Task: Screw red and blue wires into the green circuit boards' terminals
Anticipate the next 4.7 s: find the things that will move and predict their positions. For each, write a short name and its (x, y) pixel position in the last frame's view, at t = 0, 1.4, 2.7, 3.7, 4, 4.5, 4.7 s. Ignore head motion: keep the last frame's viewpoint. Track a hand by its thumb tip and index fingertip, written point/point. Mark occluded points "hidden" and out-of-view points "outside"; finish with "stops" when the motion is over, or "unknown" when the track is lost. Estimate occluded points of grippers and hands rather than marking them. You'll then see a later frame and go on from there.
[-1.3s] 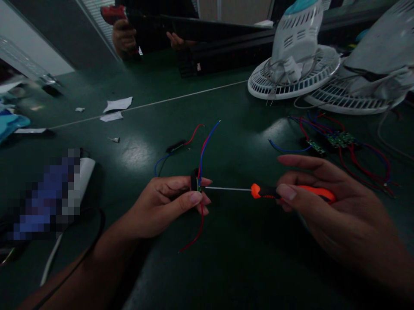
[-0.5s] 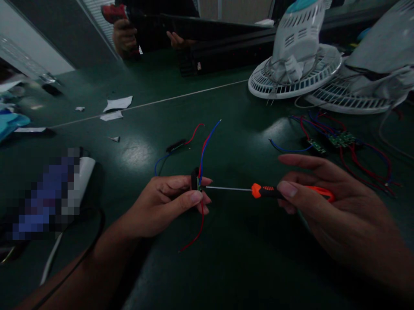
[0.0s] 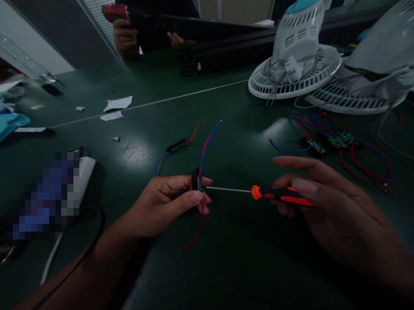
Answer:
orange and black screwdriver: (265, 193) (261, 190) (215, 164) (212, 168) (215, 168) (224, 169) (219, 169)
green circuit board with red and blue wires: (199, 183) (200, 182) (182, 149) (181, 150) (181, 149) (168, 142) (174, 146)
left hand: (204, 196)/(214, 185) (202, 194)/(211, 185) (177, 156)/(181, 153) (177, 154)/(182, 152) (176, 154)/(181, 151) (165, 148)/(177, 146) (170, 150)/(181, 159)
right hand: (286, 176)/(273, 165) (274, 173)/(267, 161) (219, 180)/(217, 167) (216, 189)/(213, 176) unknown

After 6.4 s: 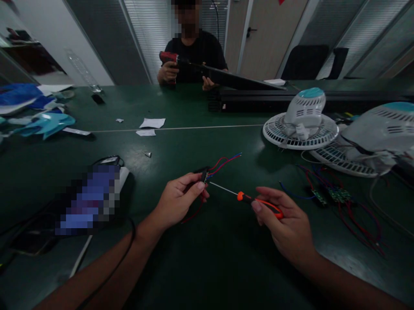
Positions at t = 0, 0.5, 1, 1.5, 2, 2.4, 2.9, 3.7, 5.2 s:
right hand: (255, 201)/(255, 192) (263, 191)/(255, 187) (264, 193)/(262, 183) (264, 190)/(260, 184) (269, 189)/(263, 183) (265, 189)/(261, 183) (267, 189)/(263, 182) (267, 190)/(263, 182) (268, 190)/(259, 188)

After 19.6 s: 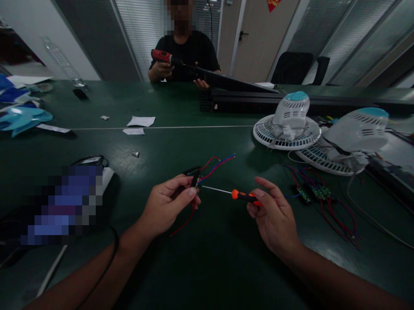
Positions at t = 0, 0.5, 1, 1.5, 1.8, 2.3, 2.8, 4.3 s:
orange and black screwdriver: (240, 195) (240, 194) (242, 197) (242, 196) (242, 197) (241, 193) (233, 196) (223, 203)
left hand: (195, 190)/(199, 185) (196, 190)/(200, 188) (197, 191)/(200, 190) (198, 192)/(201, 191) (198, 192)/(200, 191) (194, 184)/(197, 174) (197, 184)/(200, 179) (193, 181)/(198, 178)
right hand: (258, 187)/(255, 181) (259, 188)/(254, 182) (263, 185)/(253, 182) (262, 187)/(256, 181) (264, 186)/(254, 183) (252, 189)/(248, 188) (239, 200)/(236, 195) (222, 214)/(221, 202)

